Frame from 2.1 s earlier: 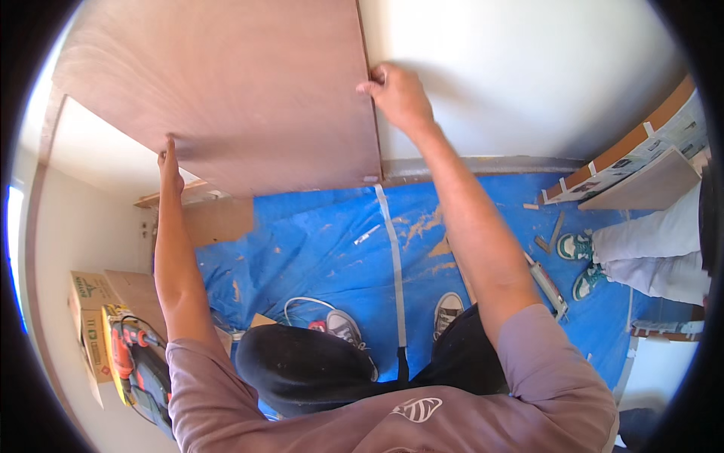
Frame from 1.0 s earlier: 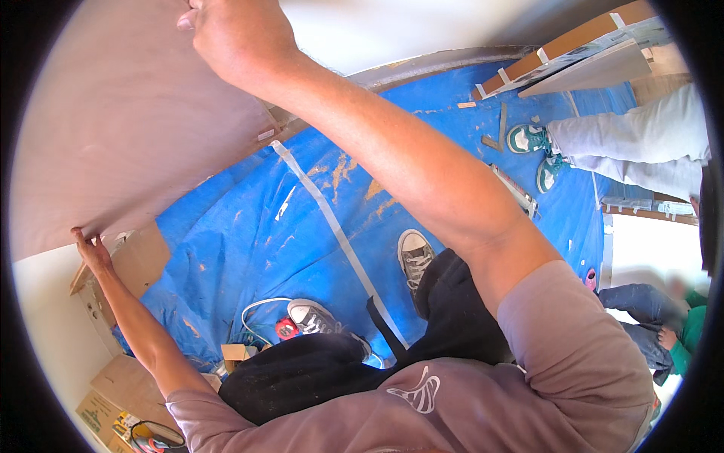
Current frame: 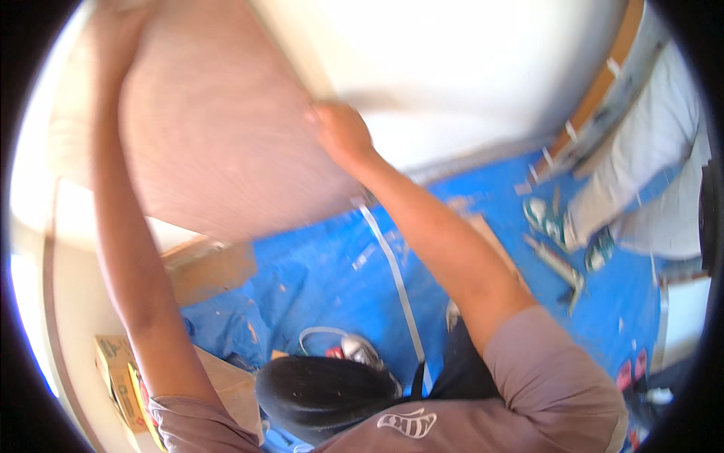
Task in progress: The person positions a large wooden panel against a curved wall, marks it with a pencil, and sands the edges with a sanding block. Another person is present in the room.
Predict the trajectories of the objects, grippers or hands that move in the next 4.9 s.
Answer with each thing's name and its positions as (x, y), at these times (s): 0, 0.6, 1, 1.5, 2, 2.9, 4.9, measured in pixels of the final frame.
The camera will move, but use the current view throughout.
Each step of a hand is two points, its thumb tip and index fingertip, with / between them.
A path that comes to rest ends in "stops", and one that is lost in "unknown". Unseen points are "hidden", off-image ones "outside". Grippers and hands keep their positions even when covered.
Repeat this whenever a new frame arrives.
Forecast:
large plywood panel: (209, 130) (191, 110) (188, 110) (194, 105) (178, 117) (149, 141) hidden
right hand: (317, 119)/(315, 119) (315, 115)/(329, 100) (387, 263)/(389, 224) (389, 285)/(390, 246) (396, 286)/(400, 245) (407, 268)/(406, 224) (507, 330)/(515, 324)

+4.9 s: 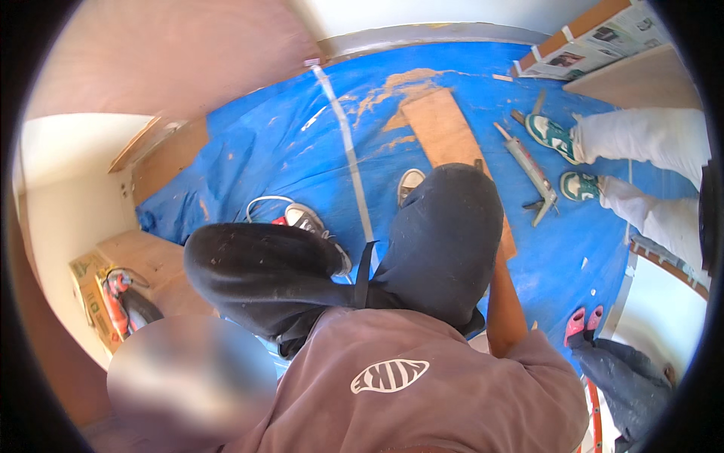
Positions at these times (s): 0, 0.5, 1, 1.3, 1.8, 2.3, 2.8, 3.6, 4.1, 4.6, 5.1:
large plywood panel: hidden hidden (218, 27) (218, 27) (211, 17) (207, 13) (129, 23) (129, 23) outside outside (135, 8)
right hand: (466, 224)/(476, 221) (450, 180)/(459, 172) (395, 1)/outside unknown

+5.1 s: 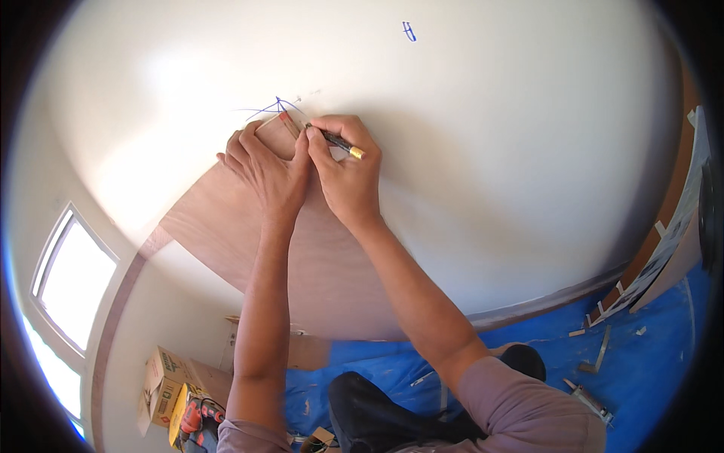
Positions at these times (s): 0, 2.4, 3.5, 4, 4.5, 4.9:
large plywood panel: (303, 249) hidden hidden hidden hidden (319, 232)
black pencil with yellow end: (336, 140) (497, 301) hidden hidden hidden (282, 124)
blue tarp: (390, 368) (390, 368) (367, 371) (404, 373) (386, 369) (386, 369)
right hand: (314, 131)/(314, 123) (486, 299)/(491, 289) unknown

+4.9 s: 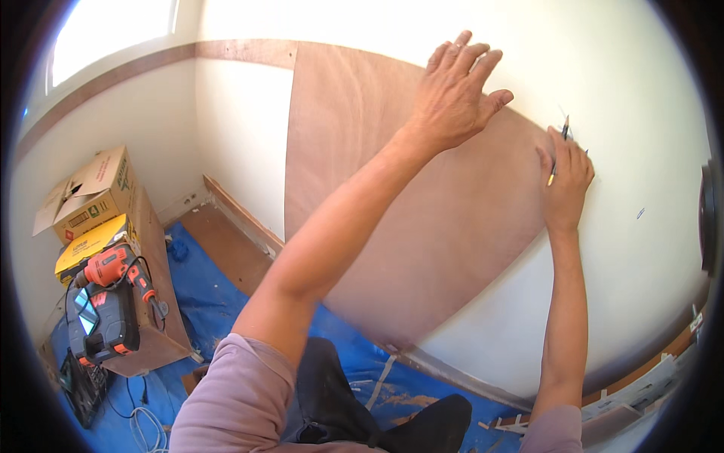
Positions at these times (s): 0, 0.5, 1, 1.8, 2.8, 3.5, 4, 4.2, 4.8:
large plywood panel: (413, 204) (406, 199) (454, 209) (456, 205) stops
black pencil with yellow end: (558, 153) (554, 154) (584, 221) (558, 194) (552, 189) stops
left hand: (501, 94)/(491, 60) (491, 89)/(473, 97) (489, 97)/(466, 96) (477, 89)/(450, 89) stops
right hand: (541, 148)/(552, 128) (540, 152)/(553, 130) (582, 211)/(591, 202) (555, 184)/(568, 187) (546, 177)/(563, 181) stops

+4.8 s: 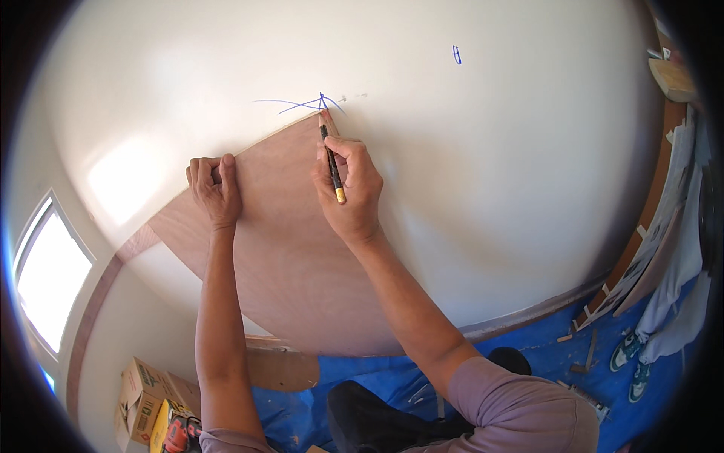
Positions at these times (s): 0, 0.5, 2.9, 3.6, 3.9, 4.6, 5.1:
large plywood panel: (292, 243) (296, 244) hidden hidden (299, 265) stops
right hand: (316, 159)/(328, 144) (320, 155)/(333, 141) outside outside (541, 441)/(544, 435) (536, 423)/(552, 403) (584, 334)/(599, 289)

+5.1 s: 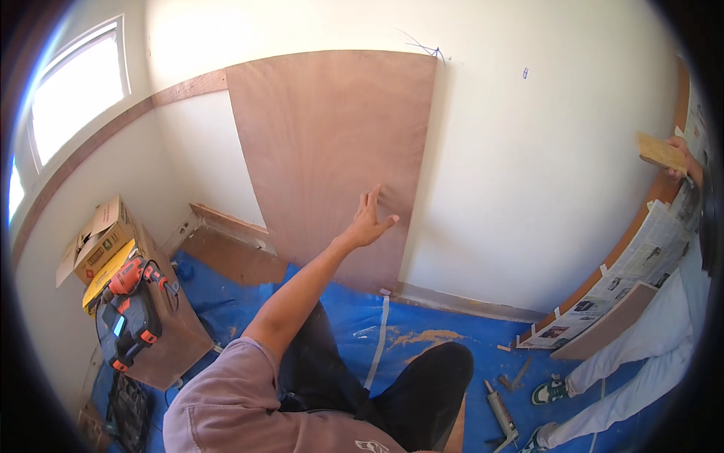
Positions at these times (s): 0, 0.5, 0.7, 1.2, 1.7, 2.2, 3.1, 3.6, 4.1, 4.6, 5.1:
handsaw with wooden handle: (451, 445) (451, 445) (451, 445) (451, 445) (448, 452) outside outside outside outside outside hidden
narrow plywood offcut: (457, 428) (457, 428) (457, 428) (457, 428) (457, 428) (457, 428) (457, 428) (457, 428) (457, 428) (452, 415) (457, 365)
left hand: (396, 218)/(376, 185) (385, 241)/(367, 208) (381, 240)/(365, 211) (389, 277)/(396, 248) (372, 284)/(380, 254) (356, 279)/(358, 245) (347, 290)/(349, 261) (349, 286)/(353, 267) (343, 286)/(348, 268) (379, 317)/(390, 302) (436, 366)/(427, 351)
right hand: (538, 307)/(558, 283) (444, 386)/(454, 379) (458, 407)/(468, 402) outside (429, 438)/(457, 435) (446, 448)/(467, 452) outside outside outside outside outside

